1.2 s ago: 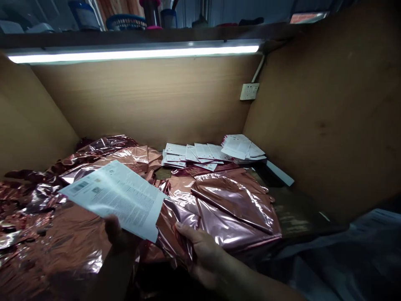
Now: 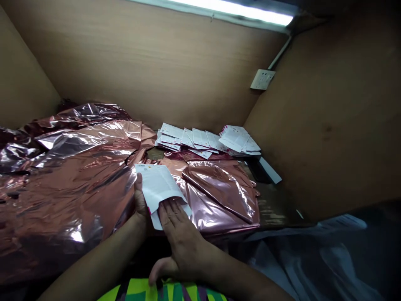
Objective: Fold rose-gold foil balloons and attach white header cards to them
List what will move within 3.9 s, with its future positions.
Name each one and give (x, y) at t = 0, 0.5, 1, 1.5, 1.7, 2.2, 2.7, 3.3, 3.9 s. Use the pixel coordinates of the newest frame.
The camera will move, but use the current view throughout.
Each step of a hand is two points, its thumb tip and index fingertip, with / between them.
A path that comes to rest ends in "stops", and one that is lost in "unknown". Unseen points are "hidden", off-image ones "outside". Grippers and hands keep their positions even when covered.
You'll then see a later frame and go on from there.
white header card sleeve: (162, 192) (172, 217) stops
right hand: (144, 277)/(155, 206) (186, 235)/(182, 228) (189, 221)/(184, 208) (190, 221)/(185, 203) (190, 220)/(184, 201) (190, 221)/(183, 203) (190, 219)/(184, 198) (208, 245)/(208, 247) (192, 231)/(185, 218)

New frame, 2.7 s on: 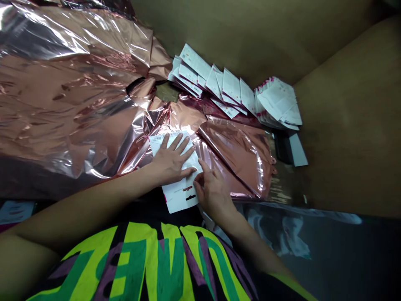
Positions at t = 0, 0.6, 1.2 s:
right hand: (199, 181)/(199, 158) (212, 207)/(211, 208) (198, 191)/(193, 178)

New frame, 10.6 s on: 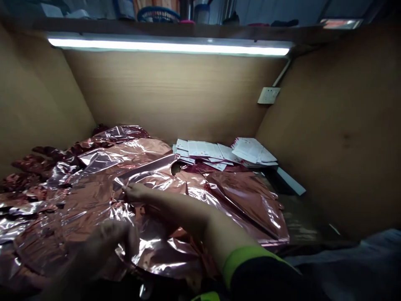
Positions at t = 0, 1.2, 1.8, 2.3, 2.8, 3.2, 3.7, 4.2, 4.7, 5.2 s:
rose-gold foil balloon: (154, 222) (176, 219) (179, 225) (167, 226) (193, 227) (197, 212) (202, 216) (201, 218) (205, 217) (202, 217)
left hand: (150, 232)/(153, 220) (149, 208)/(141, 192) (171, 215)/(173, 196) (132, 250)/(141, 231) (166, 240)/(177, 234) (166, 222)/(164, 208) (181, 247)/(197, 233) (174, 219)/(173, 215) (185, 232)/(196, 219) (185, 236)/(192, 218)
right hand: (120, 187)/(122, 196) (218, 278)/(209, 245) (224, 259)/(215, 249) (183, 201)/(176, 202) (227, 238)/(220, 233) (226, 215)/(228, 222) (227, 250)/(221, 226) (226, 212)/(226, 212) (223, 224)/(221, 207) (222, 228)/(220, 229)

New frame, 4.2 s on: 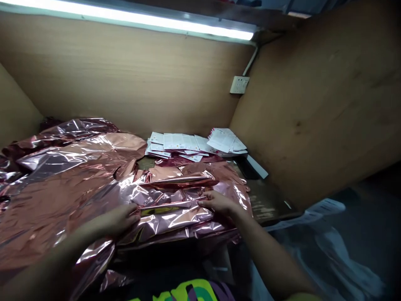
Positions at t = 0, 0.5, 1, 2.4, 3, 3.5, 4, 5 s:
rose-gold foil balloon: (172, 214) (176, 212) (173, 213) (186, 206) (187, 209) (174, 211) (168, 222) (169, 209)
left hand: (143, 220)/(143, 215) (155, 231)/(167, 216) (155, 235)/(164, 215) (173, 222)/(171, 201) (174, 225)/(176, 203) (177, 235)/(172, 197) (163, 227)/(171, 217) (155, 222)/(154, 237)
right hand: (196, 204)/(198, 204) (193, 217)/(192, 200) (192, 220)/(191, 222) (222, 182)/(226, 186) (230, 180)/(231, 173) (186, 209)/(188, 201) (177, 214)/(170, 202) (178, 203)/(177, 189)

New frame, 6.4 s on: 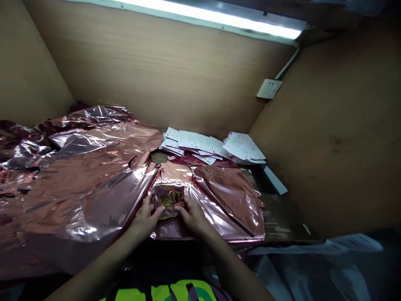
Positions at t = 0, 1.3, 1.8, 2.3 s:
rose-gold foil balloon: (168, 201) (162, 240) (189, 209) (240, 179)
left hand: (162, 207)/(161, 200) (148, 250)/(143, 263) unknown
right hand: (178, 206)/(174, 203) (161, 243)/(162, 216) (184, 223)/(182, 202) (245, 181)/(233, 173)

